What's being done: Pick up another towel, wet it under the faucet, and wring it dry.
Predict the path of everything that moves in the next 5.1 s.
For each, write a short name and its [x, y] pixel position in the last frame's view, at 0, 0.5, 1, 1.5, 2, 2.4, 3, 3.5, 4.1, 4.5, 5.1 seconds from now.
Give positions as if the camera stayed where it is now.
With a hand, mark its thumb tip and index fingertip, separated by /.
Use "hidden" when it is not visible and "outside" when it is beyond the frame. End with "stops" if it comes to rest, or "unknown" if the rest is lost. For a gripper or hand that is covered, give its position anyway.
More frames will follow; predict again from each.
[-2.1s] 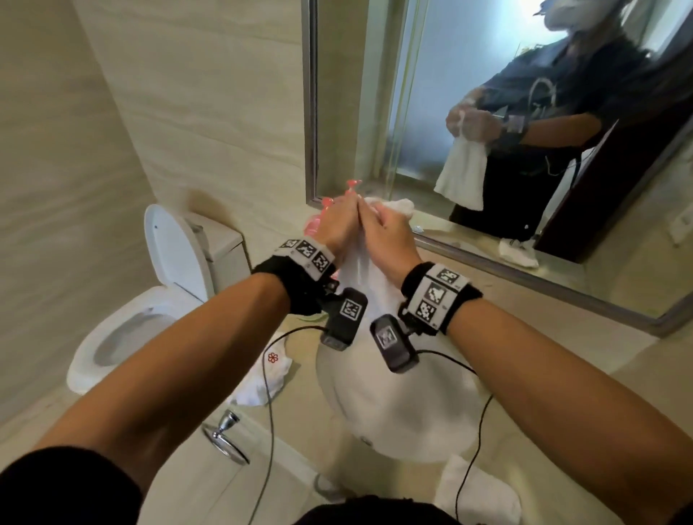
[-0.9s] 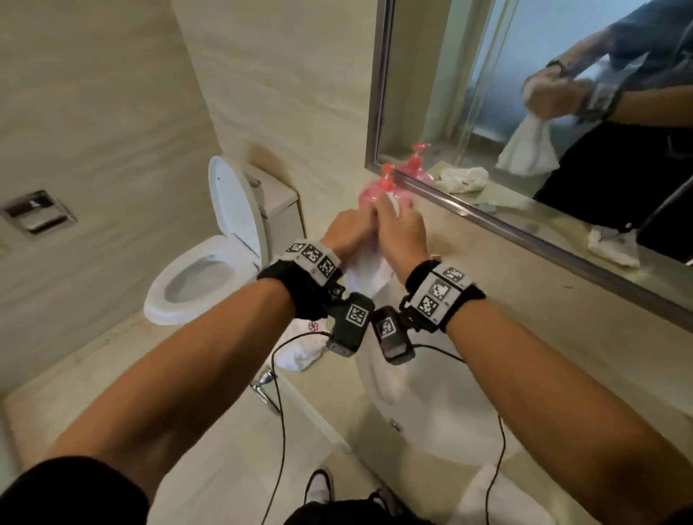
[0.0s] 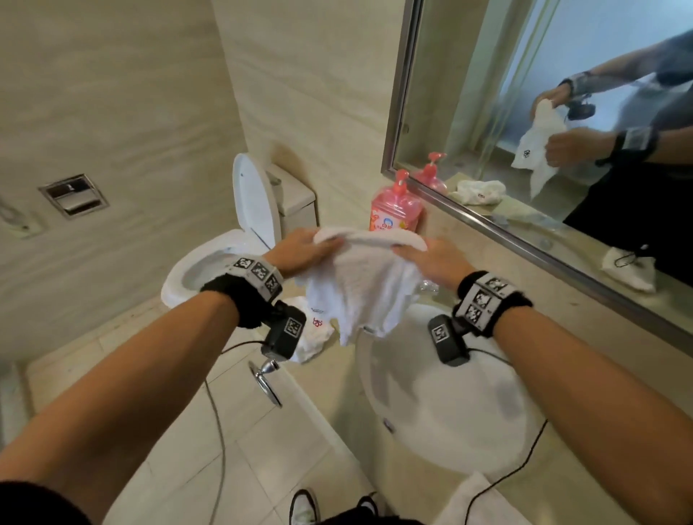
white hand towel: [365, 279] [354, 272] [358, 282] [342, 268] [340, 280] [351, 266] [357, 256] [350, 292] [348, 280] [345, 301] [348, 302]
left hand: [348, 234]/[338, 250] [355, 218]/[366, 236] [328, 265]/[320, 263] [344, 221]/[347, 253] [308, 280]/[308, 260] [321, 240]/[313, 262] [352, 257]/[353, 267] [325, 285]/[322, 267] [339, 221]/[340, 256] [350, 235]/[355, 262] [321, 296]/[316, 287]
right hand: [393, 241]/[394, 245] [359, 212]/[353, 235] [380, 274]/[388, 270] [346, 227]/[341, 245] [355, 294]/[362, 259] [382, 252]/[383, 254] [353, 238]/[358, 250] [359, 302]/[373, 264] [360, 229]/[356, 243] [352, 228]/[349, 256] [364, 281]/[379, 271]

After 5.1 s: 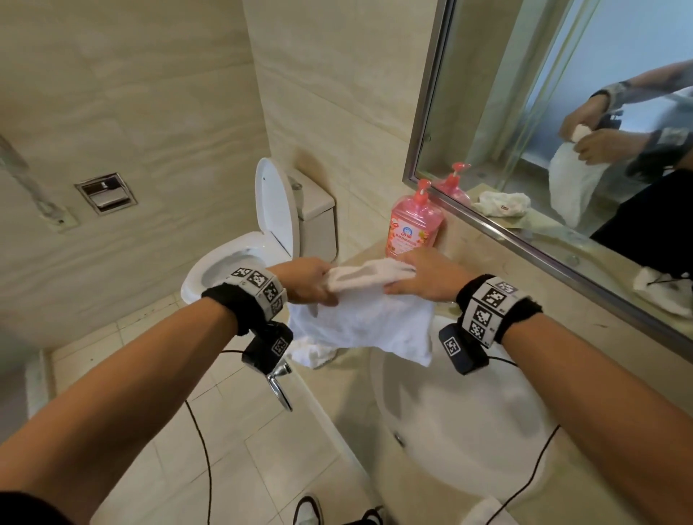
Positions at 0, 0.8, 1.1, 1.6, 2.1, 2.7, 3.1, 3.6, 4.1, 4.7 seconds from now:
white hand towel: [365, 311] [362, 306] [358, 295] [355, 281] [360, 289] [369, 282] [373, 269] [397, 304] [436, 341] [448, 326]
left hand: [338, 303]/[333, 294] [379, 243]/[380, 273] [339, 296]/[325, 285] [360, 229]/[372, 265] [371, 305]/[364, 292] [351, 270]/[344, 271] [373, 235]/[388, 257] [413, 291]/[403, 304] [430, 323]/[421, 335] [439, 316]/[432, 320]
right hand: [381, 290]/[397, 281] [374, 227]/[371, 253] [372, 297]/[387, 281] [356, 248]/[350, 261] [373, 249]/[378, 264] [389, 289]/[388, 285] [376, 242]/[373, 254] [405, 286]/[409, 271] [467, 315]/[460, 305] [468, 299]/[464, 287]

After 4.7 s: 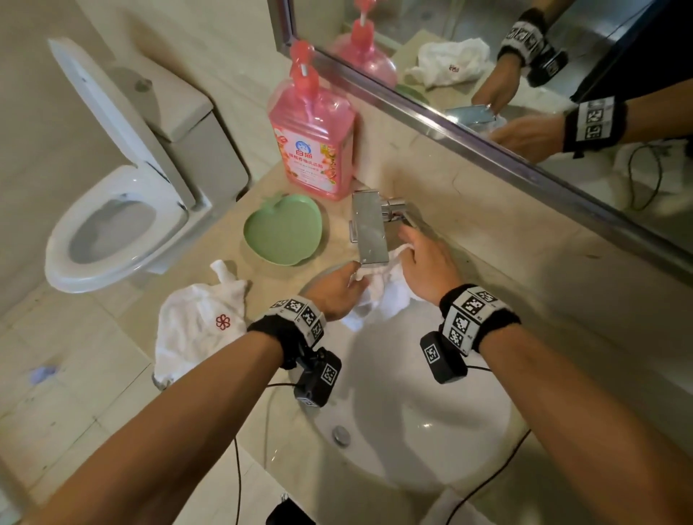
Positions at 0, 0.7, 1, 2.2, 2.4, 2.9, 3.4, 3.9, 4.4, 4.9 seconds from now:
white hand towel: [382, 287] [339, 294] [354, 302] [366, 302] [368, 298] [366, 298] [367, 299] [374, 295] stops
left hand: [368, 277]/[362, 278] [330, 266]/[328, 277] [349, 274]/[349, 284] [356, 266]/[360, 278] [364, 267]/[359, 274] [358, 265]/[356, 277] [369, 263]/[366, 271] [371, 260]/[376, 260] [349, 274]/[345, 282] [353, 274]/[356, 273]
right hand: [407, 245]/[400, 224] [349, 259]/[350, 262] [353, 282]/[352, 284] [364, 279]/[362, 276] [376, 267]/[375, 279] [357, 283]/[357, 282] [369, 266]/[363, 270] [375, 275]/[374, 279] [379, 258]/[377, 268] [373, 264]/[369, 267]

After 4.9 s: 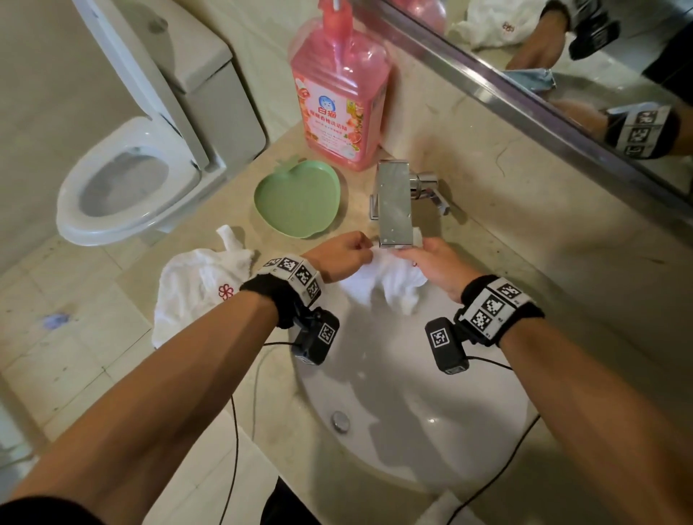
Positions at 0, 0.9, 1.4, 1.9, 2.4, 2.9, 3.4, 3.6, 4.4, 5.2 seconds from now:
white hand towel: [388, 277] [406, 270] [365, 270] [381, 279] [391, 278] [385, 271] [399, 271] [405, 265] [366, 280] [395, 279]
left hand: [369, 254]/[372, 253] [376, 241]/[382, 247] [364, 235]/[369, 236] [370, 251]/[371, 239] [389, 243]/[395, 246] [360, 258]/[359, 263] [392, 245]/[402, 231] [377, 259]/[383, 251] [372, 252]/[379, 251] [399, 246]/[400, 231]
right hand: [393, 245]/[388, 249] [413, 253]/[414, 247] [387, 264]/[379, 257] [385, 247]/[383, 252] [386, 266]/[391, 262] [406, 226]/[401, 232] [401, 247]/[399, 247] [413, 231]/[410, 230] [372, 267]/[371, 262] [389, 258]/[389, 252]

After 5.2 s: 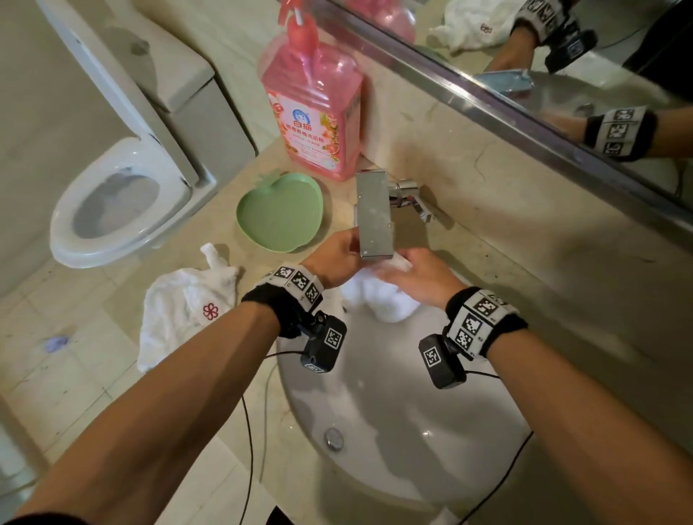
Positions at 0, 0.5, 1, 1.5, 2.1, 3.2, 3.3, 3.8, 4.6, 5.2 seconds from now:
white hand towel: [381, 290] [391, 277] [378, 284] [385, 278] [351, 286] [360, 289] [366, 289] [354, 297] [342, 288] [348, 284]
left hand: [383, 256]/[384, 240] [364, 268]/[364, 268] [366, 255]/[373, 237] [348, 240]/[348, 257] [321, 233]/[311, 257] [361, 258]/[361, 272] [364, 262]/[365, 272] [350, 282]/[356, 283] [324, 275]/[327, 280] [308, 246]/[314, 260]
right hand: [373, 269]/[374, 262] [401, 237]/[390, 232] [379, 257]/[376, 245] [394, 253]/[394, 237] [394, 267]/[423, 264] [363, 276]/[366, 263] [381, 274]/[372, 261] [358, 290]/[357, 264] [360, 252]/[341, 253] [402, 251]/[390, 260]

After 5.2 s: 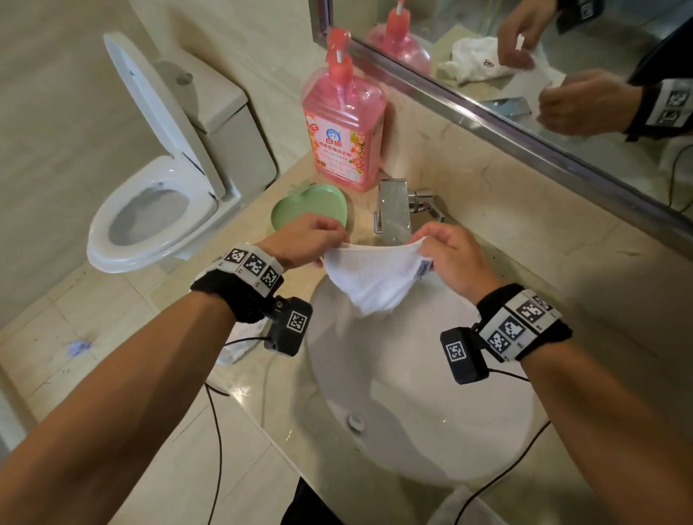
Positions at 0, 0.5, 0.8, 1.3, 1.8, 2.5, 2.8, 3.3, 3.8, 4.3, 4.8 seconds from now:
white hand towel: [375, 273] [399, 287] [414, 278] [367, 276] [385, 279] [400, 278] [379, 279] [390, 276] [412, 278] [373, 277] [372, 270]
left hand: [341, 239]/[346, 251] [374, 266]/[376, 274] [395, 250]/[397, 252] [357, 238]/[358, 247] [369, 277]/[361, 261] [384, 256]/[370, 244] [368, 263]/[370, 260] [370, 264]/[363, 260] [381, 251]/[373, 260] [353, 273]/[350, 258] [353, 251]/[345, 263]
right hand: [421, 244]/[411, 252] [434, 255]/[427, 260] [450, 248]/[440, 255] [398, 257]/[391, 256] [400, 245]/[391, 242] [415, 267]/[432, 247] [395, 286]/[399, 255] [404, 257]/[413, 254] [430, 286]/[430, 260] [392, 282]/[391, 256] [397, 259]/[405, 264]

